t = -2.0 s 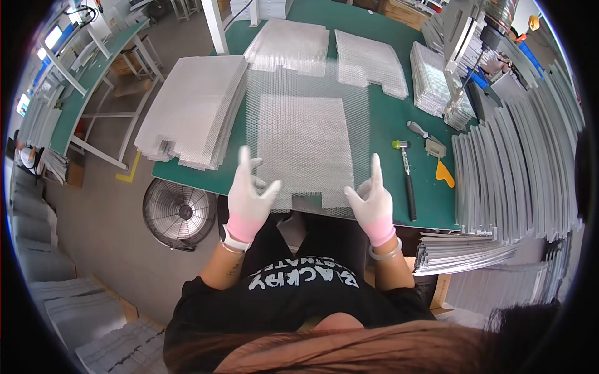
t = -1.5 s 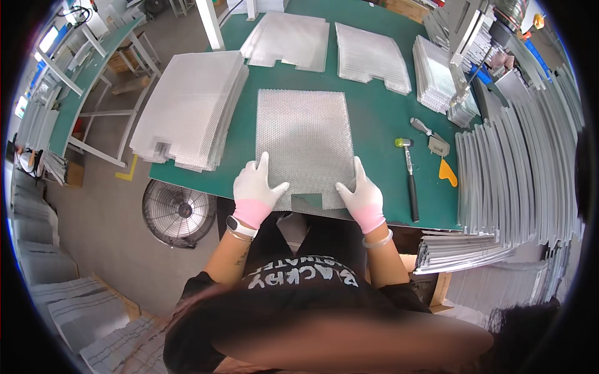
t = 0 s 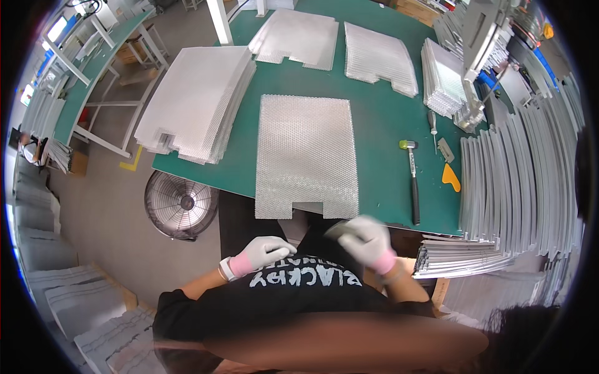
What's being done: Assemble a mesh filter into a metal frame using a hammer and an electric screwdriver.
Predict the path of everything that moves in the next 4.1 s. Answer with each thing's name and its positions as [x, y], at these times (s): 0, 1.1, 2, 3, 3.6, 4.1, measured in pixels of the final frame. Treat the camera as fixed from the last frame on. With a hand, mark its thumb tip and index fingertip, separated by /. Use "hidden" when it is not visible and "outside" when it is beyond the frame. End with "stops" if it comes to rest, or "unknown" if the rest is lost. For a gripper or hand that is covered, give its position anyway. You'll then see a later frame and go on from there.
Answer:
silver mesh filter sheets: [307, 154] [307, 154] [307, 154] [311, 177] [315, 177] [325, 163]
gray plastic latch: [339, 230] [309, 226] [306, 221] [335, 234] [334, 230] [324, 221]
left hand: [287, 250]/[294, 248] [300, 219]/[305, 223] [315, 213]/[320, 204] [327, 222]/[339, 207] [253, 162]/[254, 149] [306, 219]/[315, 185]
right hand: [347, 233]/[346, 224] [329, 215]/[323, 220] [313, 220]/[303, 226] [335, 224]/[329, 223] [364, 182]/[379, 166] [429, 223]/[437, 218]

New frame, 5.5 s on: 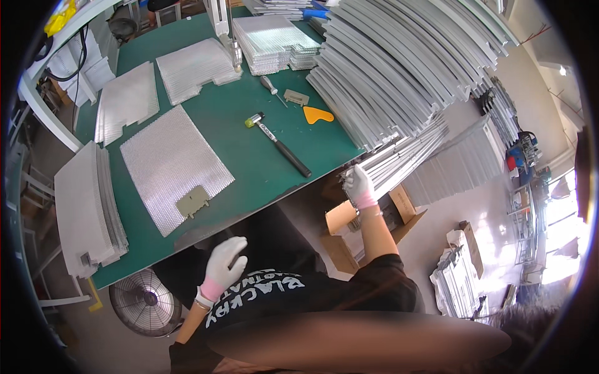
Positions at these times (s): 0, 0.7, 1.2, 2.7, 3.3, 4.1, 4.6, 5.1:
silver mesh filter sheets: [174, 166] [174, 166] [174, 166] [174, 166] [174, 166] [159, 147] [70, 187] [124, 20]
gray plastic latch: [193, 201] [193, 201] [193, 201] [193, 201] [193, 201] [204, 210] [161, 271] [153, 142]
bendable metal frame strip: [398, 155] [243, 252] [282, 254] [257, 212] [264, 213] [272, 219] [244, 251] [229, 204]
left hand: [245, 260]/[245, 243] [99, 294]/[116, 294] [142, 274]/[175, 261] [219, 171]/[224, 167] [151, 229]/[153, 221] [162, 247]/[128, 222] [126, 308]/[119, 298] [90, 190]/[76, 163]
right hand: [357, 166]/[353, 169] [379, 166]/[368, 167] [341, 105]/[339, 126] [256, 212]/[248, 193] [218, 172]/[220, 170] [244, 179]/[237, 163] [203, 224]/[187, 207] [220, 100]/[232, 111]

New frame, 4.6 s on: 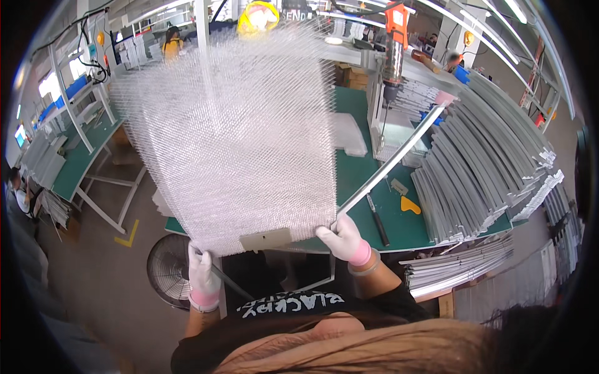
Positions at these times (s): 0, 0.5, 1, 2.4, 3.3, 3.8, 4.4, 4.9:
silver mesh filter sheets: [245, 150] [323, 82] [322, 91] [310, 153] [302, 186] [297, 224] [303, 262] [302, 268]
gray plastic latch: [266, 239] [314, 164] [313, 167] [303, 206] [295, 211] [294, 205] [298, 225] hidden
bendable metal frame strip: [332, 257] [339, 225] [332, 223] [306, 228] [330, 211] [326, 206] [335, 222] [335, 224]
left hand: [207, 247]/[205, 238] [251, 163]/[248, 141] [254, 166]/[252, 161] [268, 209]/[269, 197] [259, 185]/[263, 173] [254, 257]/[276, 254] [255, 237]/[275, 235] [322, 246]/[330, 234]
right hand: [318, 227]/[313, 213] [360, 162]/[364, 172] [360, 170]/[363, 173] [338, 209]/[339, 198] [360, 183]/[358, 173] [375, 260]/[378, 252] [375, 288]/[373, 279] [368, 290]/[370, 281]

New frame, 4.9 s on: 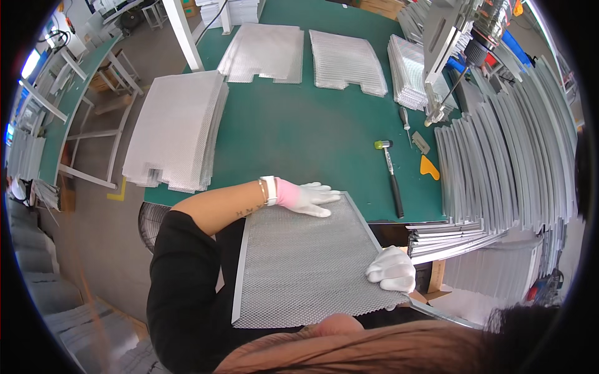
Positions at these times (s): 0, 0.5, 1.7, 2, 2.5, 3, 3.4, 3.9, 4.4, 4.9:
silver mesh filter sheets: [304, 260] [306, 251] [310, 163] [311, 165] [307, 177] [295, 182] [300, 183] [293, 187] [289, 187] [283, 181]
gray plastic latch: hidden hidden [303, 201] [301, 205] [299, 211] [292, 214] [293, 209] [290, 215] [286, 221] [283, 220]
bendable metal frame strip: [346, 194] [352, 194] [351, 201] [351, 206] [349, 213] [340, 215] [339, 210] [337, 216] [331, 223] [328, 223]
left hand: [327, 216]/[336, 195] [314, 193]/[312, 191] [236, 148]/[237, 139] [242, 137]/[244, 130] [246, 154]/[247, 145] [245, 158]/[251, 152] [246, 170]/[252, 159] [250, 161]/[255, 154] [254, 151]/[207, 121] [244, 137]/[217, 123]
right hand: [377, 292]/[381, 282] [380, 287]/[382, 272] [384, 144]/[422, 104] [405, 145]/[401, 105] [388, 155]/[361, 133] [389, 184]/[357, 151] [386, 146]/[375, 101] [361, 169]/[329, 156] [329, 162]/[291, 146] [331, 152]/[289, 133]

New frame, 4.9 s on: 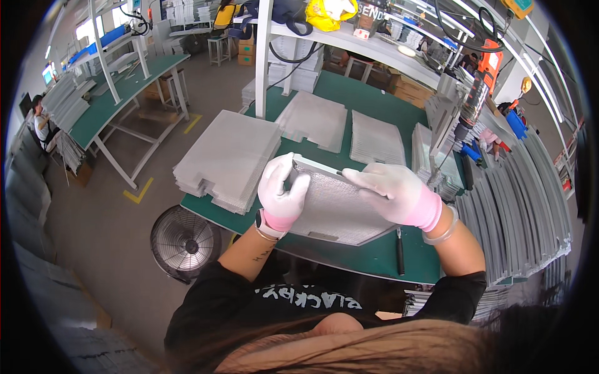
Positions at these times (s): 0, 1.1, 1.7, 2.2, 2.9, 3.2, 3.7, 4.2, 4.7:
silver mesh filter sheets: [330, 208] [330, 207] [327, 207] [325, 211] [327, 211] [329, 212] [331, 210] [341, 202] [324, 190]
bendable metal frame strip: [356, 243] [353, 241] [352, 240] [352, 240] [357, 240] [359, 239] [363, 241] [363, 239] [320, 170]
left hand: [307, 173]/[294, 156] [298, 175]/[295, 156] [300, 177]/[295, 159] [299, 179]/[296, 163] [294, 183]/[292, 170] [290, 183]/[290, 169] [291, 179]/[288, 165] [292, 165]/[287, 151] [389, 214]/[394, 213]
right hand: [367, 193]/[347, 173] [347, 188]/[329, 162] [351, 188]/[329, 170] [333, 182]/[339, 179] [349, 198]/[332, 180] [350, 201]/[321, 179] [348, 192]/[321, 174] [406, 211]/[410, 200] [398, 254]/[404, 247]

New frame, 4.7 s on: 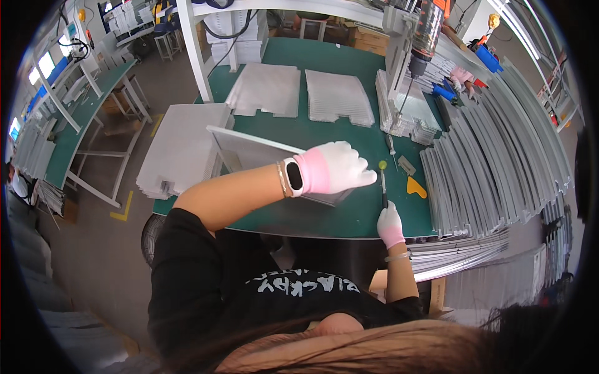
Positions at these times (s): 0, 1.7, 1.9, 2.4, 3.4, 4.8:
silver mesh filter sheets: [276, 164] [277, 161] [273, 162] [268, 163] [276, 146] [277, 143]
gray plastic latch: hidden [236, 154] [234, 155] [230, 156] [240, 135] [244, 131]
bendable metal frame strip: [267, 143] [282, 141] [278, 144] [273, 147] [285, 124] [283, 123]
hammer with yellow tip and black grip: [384, 192] [416, 214] [361, 210] [387, 189] [378, 186] hidden
orange electric screwdriver with gray feeder: [418, 39] [418, 39] [418, 39] [418, 39] [442, 73] [371, 85]
left hand: [354, 175]/[360, 173] [355, 169]/[356, 161] [352, 169]/[350, 166] [353, 180]/[347, 174] [365, 167]/[350, 166] [366, 166]/[363, 154]
right hand: [382, 211]/[387, 202] [405, 229]/[405, 219] [355, 232]/[351, 225] [369, 208]/[375, 199] [499, 45]/[482, 26] [399, 75]/[363, 48]

